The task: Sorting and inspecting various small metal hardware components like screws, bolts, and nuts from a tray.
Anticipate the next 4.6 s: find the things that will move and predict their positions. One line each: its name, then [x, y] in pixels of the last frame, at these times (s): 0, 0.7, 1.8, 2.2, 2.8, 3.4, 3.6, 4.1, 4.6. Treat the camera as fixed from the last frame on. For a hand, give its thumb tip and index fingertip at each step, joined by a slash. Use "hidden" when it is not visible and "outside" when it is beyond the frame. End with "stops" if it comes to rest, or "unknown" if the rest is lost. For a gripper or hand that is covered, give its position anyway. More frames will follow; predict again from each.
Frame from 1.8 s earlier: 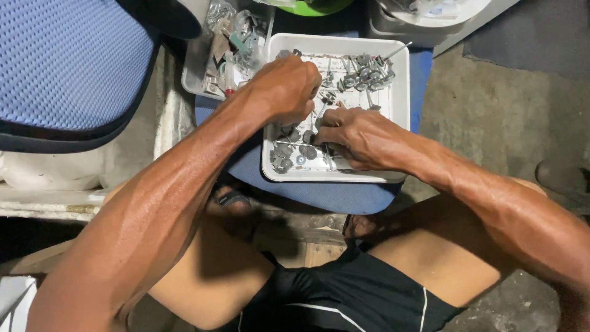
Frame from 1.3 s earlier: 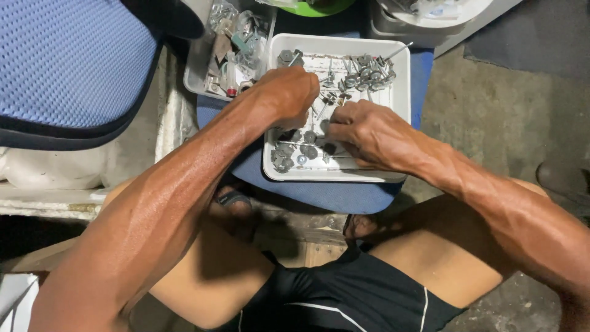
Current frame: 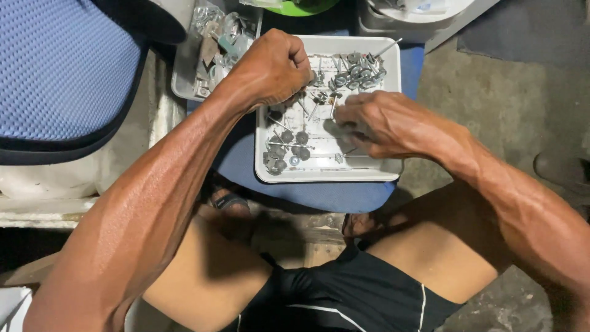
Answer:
silver roofing nail: hidden [334, 89] [337, 70] hidden hidden hidden hidden hidden hidden
silver roofing nail: hidden hidden hidden [342, 82] [339, 91] [350, 88] [349, 93] [345, 108] [336, 102]
left hand: [301, 79]/[303, 81] [305, 79]/[306, 75] [331, 66]/[330, 68] [286, 103]/[296, 106] [333, 88]/[329, 84] [298, 121]/[305, 128] [303, 137]/[309, 139] [314, 99]/[315, 96] [328, 99]/[326, 97]
right hand: [354, 134]/[348, 135] [351, 96]/[351, 98] [335, 79]/[337, 66] [346, 76]/[353, 52] [334, 97]/[335, 79] [343, 92]/[344, 86] [342, 95]/[341, 88] [340, 115]/[338, 108] [338, 111]/[340, 90]

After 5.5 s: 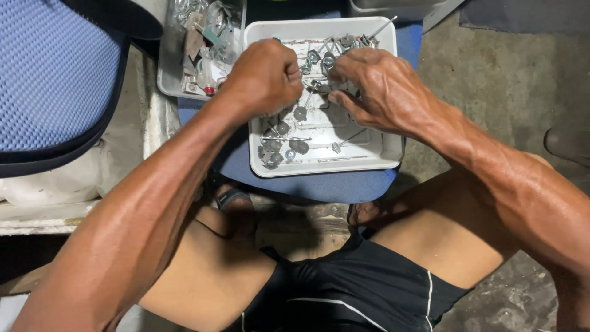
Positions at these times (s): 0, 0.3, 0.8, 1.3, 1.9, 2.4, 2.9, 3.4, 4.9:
silver roofing nail: [323, 91] [334, 66] hidden hidden hidden hidden hidden hidden hidden
silver roofing nail: hidden hidden hidden [342, 62] [336, 87] [329, 93] [331, 96] [325, 88] hidden
left hand: [284, 86]/[292, 93] [327, 65]/[314, 80] [290, 51]/[291, 71] [339, 69]/[333, 76] [296, 123]/[290, 120] [314, 93]/[310, 91] [298, 147]/[301, 152] [305, 89]/[308, 95] [281, 61]/[288, 73]
right hand: [334, 93]/[338, 81] [336, 73]/[340, 69] [341, 95]/[344, 77] [345, 62]/[350, 62] [347, 82]/[344, 80] [339, 93]/[339, 88] [340, 95]/[343, 91] [340, 89]/[339, 84] [361, 69]/[351, 70]

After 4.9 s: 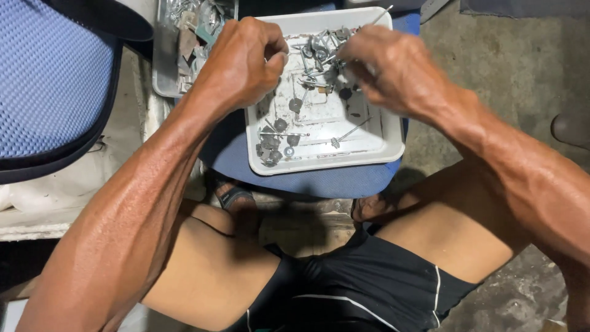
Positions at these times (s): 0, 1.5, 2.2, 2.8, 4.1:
silver roofing nail: hidden [358, 53] [337, 86] [328, 106] hidden
left hand: [276, 56]/[283, 68] [283, 111]/[286, 124] [274, 115]/[278, 125] [305, 95]/[304, 94] [278, 135]/[279, 135]
right hand: [358, 60]/[347, 62] [361, 55]/[354, 50] [342, 89]/[341, 85] [334, 110]/[327, 106] [355, 105]/[353, 105]

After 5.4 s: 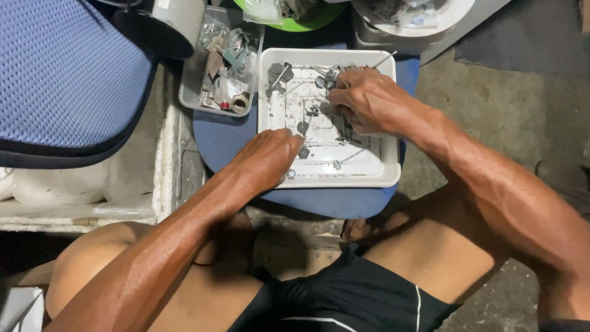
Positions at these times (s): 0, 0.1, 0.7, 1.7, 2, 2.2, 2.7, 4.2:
left hand: [272, 151]/[282, 159] [275, 151]/[282, 158] [273, 155]/[283, 157] [276, 151]/[287, 152] [271, 148]/[278, 156] [264, 135]/[281, 150] [274, 94]/[288, 105] [322, 70]/[328, 76]
right hand: [346, 107]/[340, 109] [347, 113]/[347, 120] [357, 106]/[344, 82] [387, 64]/[374, 66] [372, 91]/[369, 89] [365, 94]/[359, 83] [368, 91]/[362, 88] [371, 101]/[369, 109]

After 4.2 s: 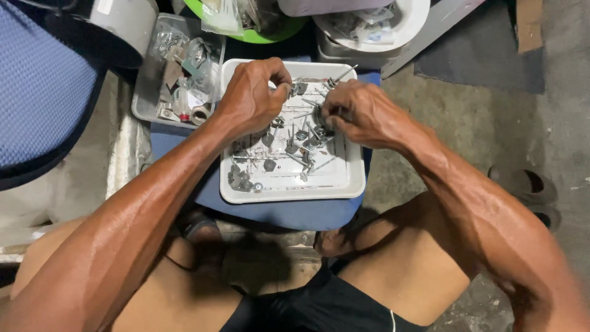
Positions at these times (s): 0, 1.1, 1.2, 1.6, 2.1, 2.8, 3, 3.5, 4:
silver roofing nail: hidden hidden hidden hidden [288, 120] [309, 80] [310, 85] [310, 94] hidden
left hand: [283, 83]/[290, 90] [275, 115]/[277, 121] [277, 122]/[274, 123] [278, 140]/[268, 146] [278, 129]/[271, 134] [301, 82]/[295, 81] [310, 88]/[305, 88] [302, 93]/[295, 88] [268, 125]/[265, 124]
right hand: [333, 114]/[331, 122] [341, 128]/[334, 121] [333, 127]/[328, 118] [305, 139]/[302, 134] [293, 123]/[299, 133] [319, 74]/[324, 79] [308, 85]/[317, 102] [304, 101]/[306, 89] [299, 108]/[301, 87]

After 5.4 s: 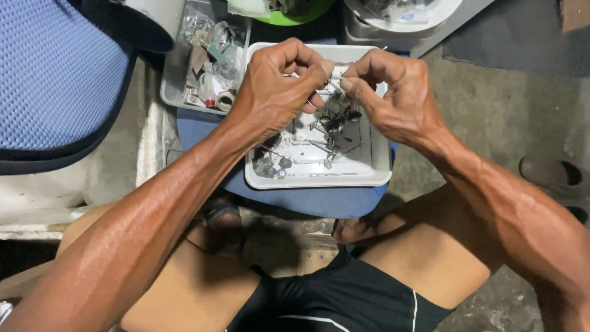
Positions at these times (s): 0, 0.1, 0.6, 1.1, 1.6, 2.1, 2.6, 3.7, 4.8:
silver roofing nail: [336, 79] [334, 80] [337, 94] hidden hidden hidden hidden hidden hidden
silver roofing nail: hidden hidden hidden hidden [311, 102] [316, 96] [326, 93] hidden hidden
left hand: [330, 65]/[323, 70] [318, 81]/[321, 77] [324, 94]/[319, 96] [284, 133]/[282, 131] [306, 105]/[293, 105] [321, 107]/[310, 99] [334, 100]/[325, 101] [282, 117]/[280, 117] [319, 95]/[306, 118]
right hand: [345, 78]/[349, 88] [344, 77]/[349, 84] [328, 102]/[334, 88] [314, 101]/[315, 76] [320, 104]/[320, 97] [321, 101]/[326, 82] [332, 91]/[335, 97] [332, 90]/[329, 77] [337, 95]/[336, 90]

